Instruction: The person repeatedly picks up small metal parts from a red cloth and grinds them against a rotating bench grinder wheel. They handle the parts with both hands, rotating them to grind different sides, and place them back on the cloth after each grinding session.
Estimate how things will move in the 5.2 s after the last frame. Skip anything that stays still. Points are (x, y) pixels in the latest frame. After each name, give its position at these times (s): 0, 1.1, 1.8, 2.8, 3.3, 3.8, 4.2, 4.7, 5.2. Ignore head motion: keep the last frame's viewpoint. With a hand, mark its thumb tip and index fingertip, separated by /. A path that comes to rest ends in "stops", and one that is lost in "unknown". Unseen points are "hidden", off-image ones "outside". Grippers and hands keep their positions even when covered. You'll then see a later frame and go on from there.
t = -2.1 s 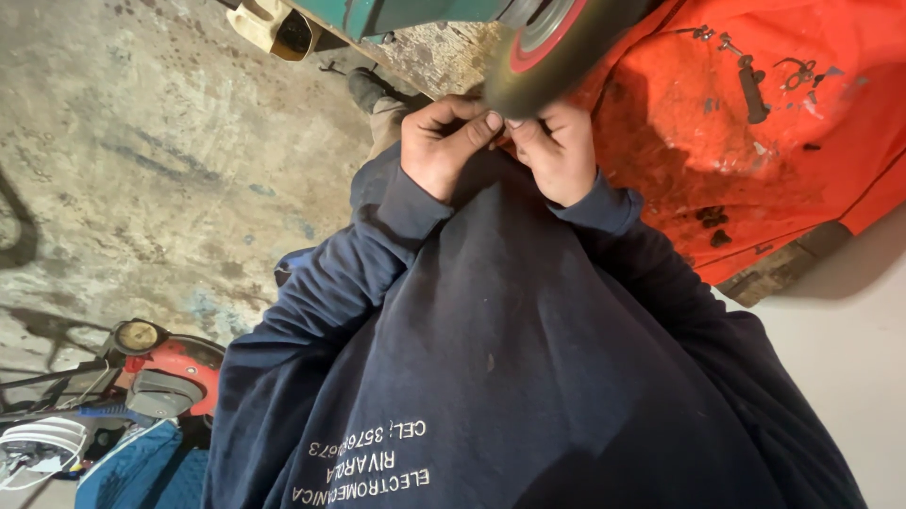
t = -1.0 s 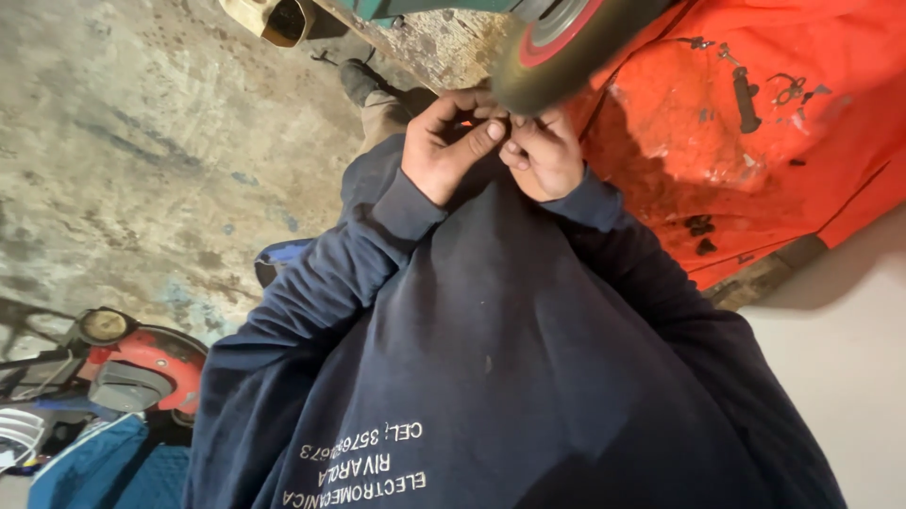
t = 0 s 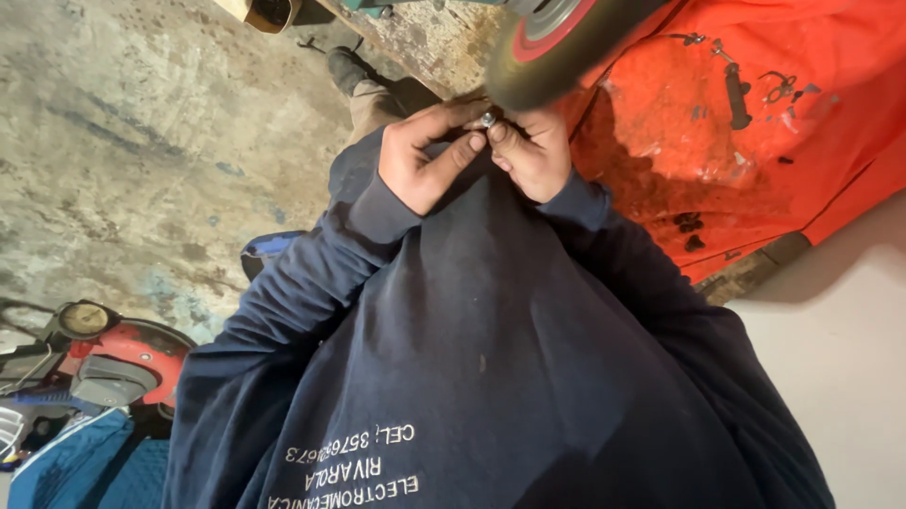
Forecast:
left hand: (479, 138)/(483, 105) (485, 130)/(487, 115) (490, 117)/(485, 112) (481, 126)/(483, 119) (488, 117)/(481, 110) (491, 113)/(481, 108) (493, 108)/(483, 103) stops
right hand: (503, 126)/(483, 121) (520, 127)/(507, 129) (517, 121)/(513, 115) (515, 124)/(515, 124) (520, 117)/(515, 119) (515, 120)/(506, 122) (523, 107)/(509, 114) (522, 105)/(503, 109) (525, 104)/(499, 120)

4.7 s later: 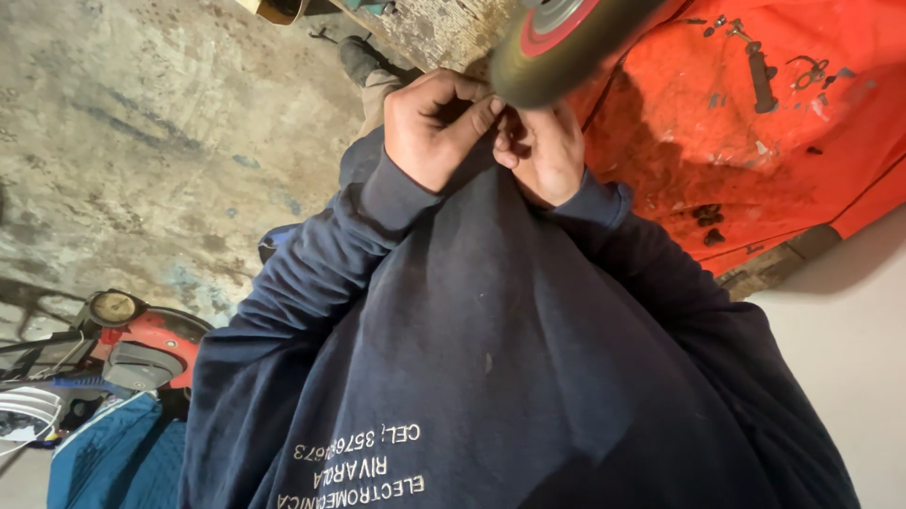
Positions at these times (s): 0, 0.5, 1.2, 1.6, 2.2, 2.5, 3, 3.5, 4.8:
right hand: (528, 93)/(509, 98) (532, 92)/(505, 110) (527, 91)/(504, 105) (529, 98)/(508, 109) (521, 111)/(515, 118) (525, 102)/(504, 113) (531, 97)/(511, 109) (537, 90)/(516, 109) (508, 100)/(495, 102)

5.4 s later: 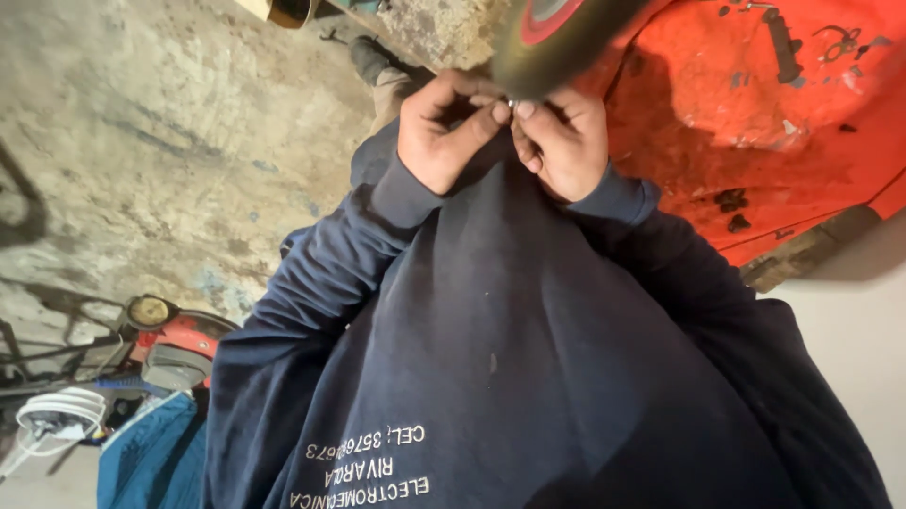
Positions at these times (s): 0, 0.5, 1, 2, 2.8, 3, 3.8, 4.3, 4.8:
small silver bolt: (511, 103) (690, 7) outside hidden hidden hidden hidden hidden hidden
small short metal screw: hidden hidden hidden outside (680, 116) (680, 137) (573, 131) (497, 106) (508, 94)
left hand: (499, 112)/(497, 96) (487, 129)/(500, 127) (472, 136)/(477, 133) (537, 122)/(559, 44) (678, 123)/(699, 82) (676, 143)/(692, 119) (558, 144)/(565, 128) (491, 121)/(489, 107) (497, 138)/(496, 97)
right hand: (529, 101)/(521, 109) (699, 18)/(701, 2) outside outside (675, 119)/(686, 113) (672, 137)/(687, 127) (576, 133)/(564, 132) (511, 100)/(500, 101) (529, 88)/(517, 96)

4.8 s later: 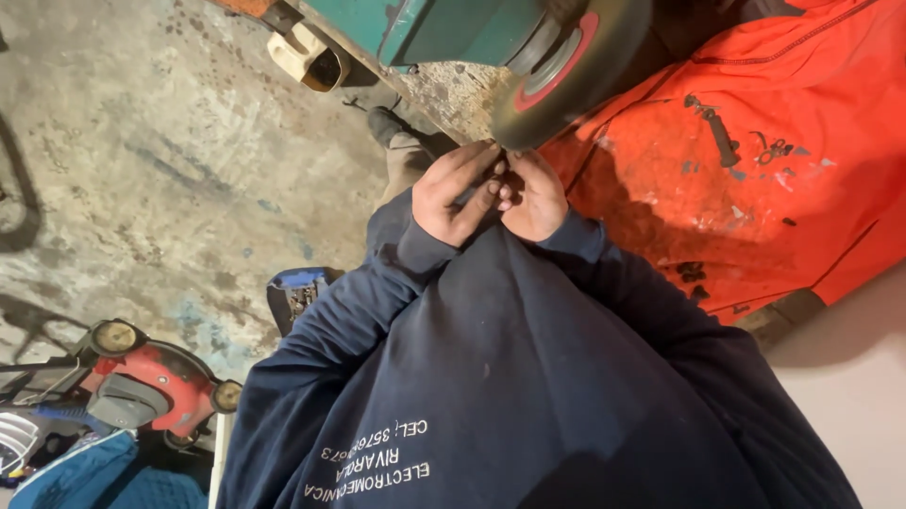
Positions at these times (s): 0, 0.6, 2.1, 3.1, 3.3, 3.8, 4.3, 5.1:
small short metal screw: (503, 151) (500, 152) (498, 153) (492, 164) (494, 172) (499, 167) (500, 156) (493, 170)
left hand: (492, 183)/(493, 150) (488, 179)/(489, 149) (486, 179)/(487, 149) (488, 176)/(478, 157) (491, 182)/(482, 168) (492, 182)/(485, 164) (487, 182)/(487, 151) (485, 176)/(477, 167)
right hand: (520, 150)/(510, 155) (518, 145)/(506, 165) (514, 147)/(502, 163) (507, 163)/(502, 158) (507, 168)/(504, 167) (505, 173)/(504, 172) (518, 146)/(509, 150) (503, 170)/(503, 166)

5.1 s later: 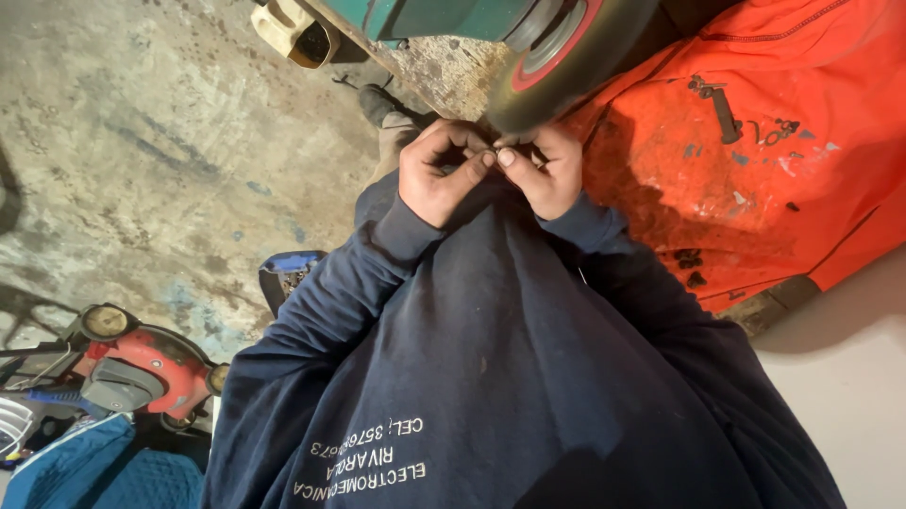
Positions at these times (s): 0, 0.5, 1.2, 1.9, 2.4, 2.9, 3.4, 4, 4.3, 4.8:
small short metal screw: (495, 151) (504, 135) (503, 134) (498, 150) (508, 137) (504, 136) (513, 146) (504, 160) (497, 161) (412, 100)
left hand: (488, 158)/(479, 149) (492, 164)/(495, 137) (488, 158)/(490, 134) (488, 154)/(491, 137) (495, 169)/(495, 134) (491, 164)/(491, 128) (495, 176)/(502, 149) (499, 169)/(501, 151) (494, 168)/(494, 155) (410, 110)/(405, 99)
right hand: (506, 151)/(506, 147) (521, 129)/(509, 130) (518, 129)/(510, 137) (506, 150)/(505, 150) (525, 128)/(512, 142) (519, 121)/(507, 137) (541, 138)/(538, 142) (514, 162)/(513, 161) (516, 164)/(515, 164) (501, 163)/(498, 164)

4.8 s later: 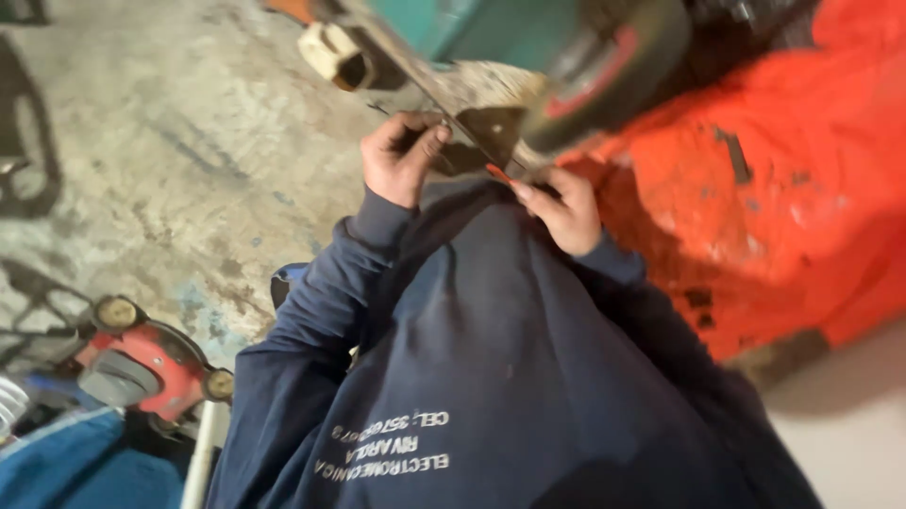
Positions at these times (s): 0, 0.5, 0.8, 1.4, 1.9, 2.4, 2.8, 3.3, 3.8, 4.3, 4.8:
small short metal screw: (446, 123) outside outside outside outside outside (228, 51) (525, 216) (623, 150) outside hidden
left hand: (443, 132)/(440, 122) outside outside outside outside outside (238, 70)/(213, 50) (516, 231)/(521, 222) (610, 197)/(616, 169) (596, 217)/(591, 197) (565, 206)/(562, 186)
right hand: (522, 188)/(518, 189) (550, 165)/(550, 165) (567, 162)/(564, 160) (568, 165)/(565, 163) (566, 161)/(563, 159) (563, 160)/(559, 158) (567, 171)/(564, 170) (562, 202)/(569, 209) (623, 155)/(614, 150) outside (743, 164)/(749, 160)

